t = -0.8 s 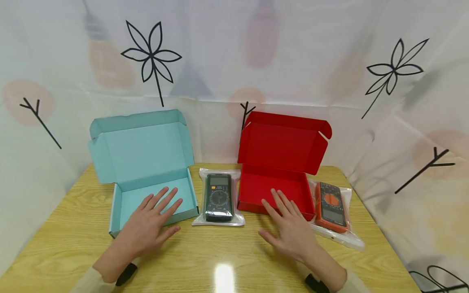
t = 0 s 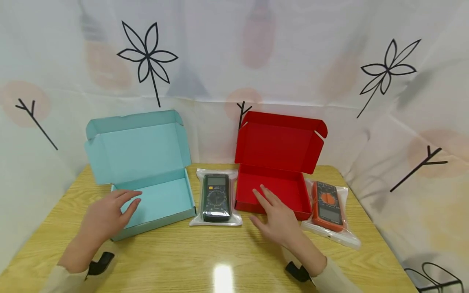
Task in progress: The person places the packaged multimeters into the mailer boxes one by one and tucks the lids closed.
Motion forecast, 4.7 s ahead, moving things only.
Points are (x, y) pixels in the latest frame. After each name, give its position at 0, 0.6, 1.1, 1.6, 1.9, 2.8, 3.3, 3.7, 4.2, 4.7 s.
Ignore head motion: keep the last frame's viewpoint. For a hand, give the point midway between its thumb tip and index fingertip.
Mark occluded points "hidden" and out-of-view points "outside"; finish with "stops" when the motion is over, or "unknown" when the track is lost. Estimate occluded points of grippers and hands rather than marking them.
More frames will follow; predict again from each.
left hand: (147, 198) (121, 193) (121, 198) (127, 201) (128, 199) (129, 196) stops
right hand: (258, 205) (250, 196) (236, 188) (227, 183) (220, 180) (215, 184) stops

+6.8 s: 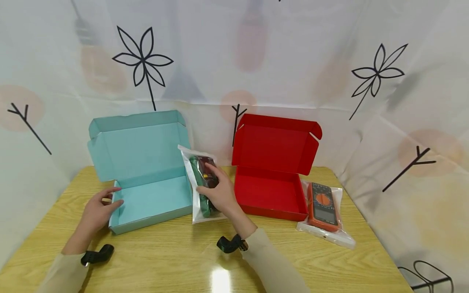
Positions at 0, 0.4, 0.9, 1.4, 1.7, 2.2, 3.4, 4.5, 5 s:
bagged dark green multimeter: (204, 186) (198, 181) (191, 175) (182, 169) (175, 167) (166, 165) (161, 178) (161, 189) (159, 193)
right hand: (206, 175) (199, 173) (192, 170) (180, 170) (175, 170) (166, 168) (159, 188) (159, 198) (157, 201)

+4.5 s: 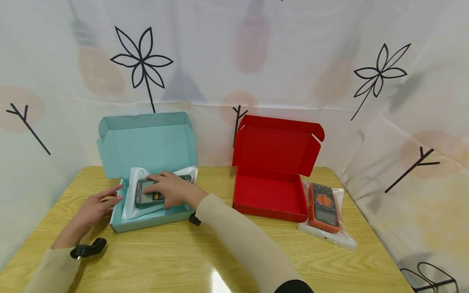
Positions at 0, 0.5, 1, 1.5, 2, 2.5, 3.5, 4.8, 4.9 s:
left hand: (127, 191) (128, 191) (128, 191) (128, 191) (128, 191) (128, 191) (121, 189) (117, 181) (117, 181)
right hand: (159, 201) (158, 203) (158, 202) (161, 203) (161, 203) (163, 199) (196, 178) (201, 171) (201, 171)

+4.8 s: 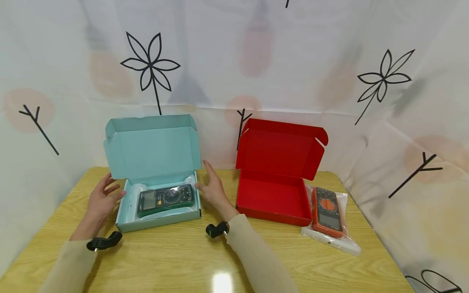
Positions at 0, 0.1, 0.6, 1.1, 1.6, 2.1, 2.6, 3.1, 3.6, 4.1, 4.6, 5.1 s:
light blue mailer box: (155, 172) (155, 172) (155, 171) (156, 171) (156, 171) (156, 174) (155, 176) (154, 183) (155, 190) stops
left hand: (123, 181) (123, 181) (125, 181) (127, 181) (128, 177) (127, 175) (128, 180) (127, 189) (130, 196) (133, 195) (127, 191) (108, 178)
right hand: (205, 172) (205, 172) (202, 174) (201, 173) (200, 172) (202, 170) (201, 175) (201, 181) (201, 184) (203, 182) (210, 173) (211, 162)

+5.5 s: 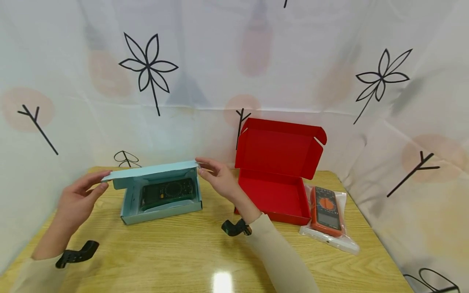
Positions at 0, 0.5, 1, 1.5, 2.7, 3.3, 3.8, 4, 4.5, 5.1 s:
left hand: (113, 179) (117, 187) (122, 195) (127, 209) (134, 201) (135, 201) (132, 203) (131, 204) (130, 211) (130, 213)
right hand: (204, 165) (200, 177) (202, 185) (203, 196) (201, 194) stops

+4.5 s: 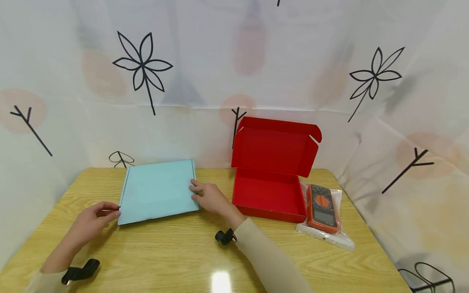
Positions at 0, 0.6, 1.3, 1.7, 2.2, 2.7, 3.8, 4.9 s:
left hand: (125, 212) (125, 214) (126, 215) (126, 212) (128, 208) (129, 208) (129, 209) (137, 208)
right hand: (196, 191) (196, 192) (196, 192) (197, 190) (203, 194) (202, 201) (202, 201) (194, 194)

